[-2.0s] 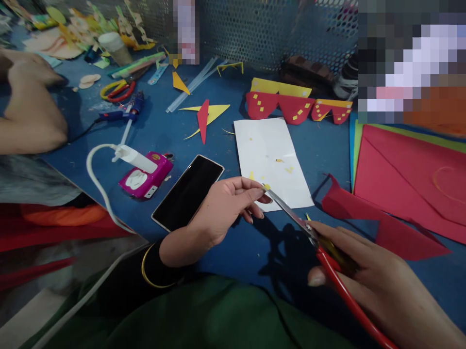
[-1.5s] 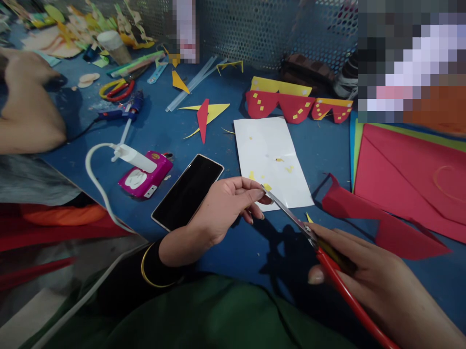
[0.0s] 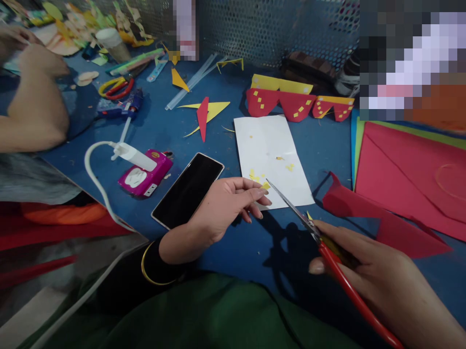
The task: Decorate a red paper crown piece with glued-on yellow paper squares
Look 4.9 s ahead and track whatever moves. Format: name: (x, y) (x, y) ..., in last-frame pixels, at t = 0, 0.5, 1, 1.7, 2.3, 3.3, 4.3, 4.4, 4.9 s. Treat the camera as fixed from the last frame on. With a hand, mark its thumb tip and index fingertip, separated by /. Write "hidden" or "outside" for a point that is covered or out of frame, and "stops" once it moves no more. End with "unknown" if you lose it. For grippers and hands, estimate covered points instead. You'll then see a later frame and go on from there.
right hand: (306, 254)/(301, 229) (302, 267)/(300, 226) (303, 261)/(297, 228) (303, 259)/(299, 225) (303, 261)/(299, 224) (302, 261)/(296, 231) (306, 252)/(300, 230) (307, 252)/(300, 230) (303, 258)/(302, 222)

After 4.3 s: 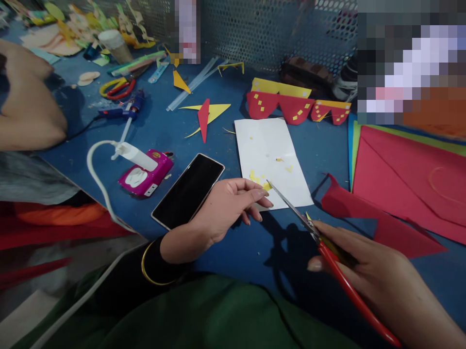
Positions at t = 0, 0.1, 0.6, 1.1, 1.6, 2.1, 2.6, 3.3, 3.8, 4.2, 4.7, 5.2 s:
right hand: (305, 251)/(300, 231) (306, 252)/(300, 231) (303, 258)/(301, 223) (302, 264)/(300, 226) (303, 262)/(296, 229) (303, 260)/(295, 229) (305, 258)/(296, 231) (300, 263)/(298, 224) (302, 263)/(299, 223) (304, 259)/(297, 229) (304, 256)/(298, 225) (304, 255)/(298, 228)

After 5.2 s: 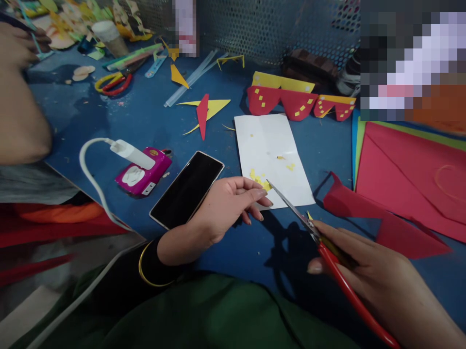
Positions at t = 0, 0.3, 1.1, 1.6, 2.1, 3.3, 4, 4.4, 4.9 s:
left hand: (267, 188)/(264, 197) (263, 184)/(262, 190) (267, 188)/(266, 192) (268, 189)/(265, 194) (267, 189)/(266, 194) (266, 183)/(266, 188) (266, 191)/(264, 192) (262, 177)/(267, 192) (269, 190)/(268, 195)
right hand: (305, 256)/(299, 228) (304, 262)/(303, 223) (302, 265)/(296, 232) (302, 264)/(295, 232) (305, 260)/(294, 233) (305, 260)/(303, 222) (305, 265)/(300, 225) (305, 260)/(299, 224) (305, 265)/(300, 226)

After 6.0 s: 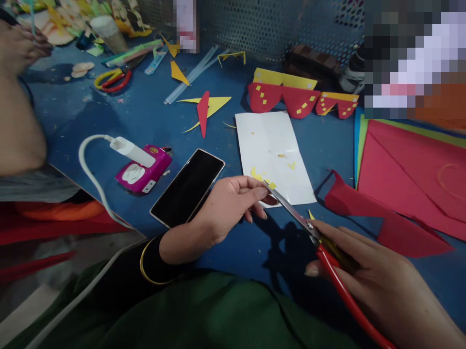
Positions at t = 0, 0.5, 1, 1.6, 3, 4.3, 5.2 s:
left hand: (270, 188)/(271, 196) (270, 187)/(271, 195) (266, 184)/(263, 185) (268, 182)/(271, 189) (269, 190)/(269, 190) (271, 188)/(271, 196) (270, 188)/(271, 194)

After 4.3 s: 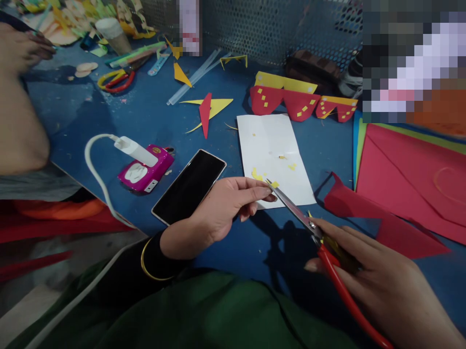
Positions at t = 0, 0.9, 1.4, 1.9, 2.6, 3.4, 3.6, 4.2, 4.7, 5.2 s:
red-handled scissors: (323, 249) (321, 251) (321, 248) (384, 262) outside outside outside (444, 283) (442, 279) outside
small yellow paper strip: (272, 187) (271, 189) (271, 188) (269, 187) (274, 198) hidden hidden hidden hidden hidden
left hand: (272, 188)/(272, 196) (271, 189)/(272, 195) (271, 187)/(272, 195) (268, 181)/(271, 193) (286, 189)/(279, 193) (338, 148)/(333, 155) (316, 138)/(295, 153) (280, 213)/(268, 169) (280, 221)/(270, 182) (330, 247)/(333, 232)

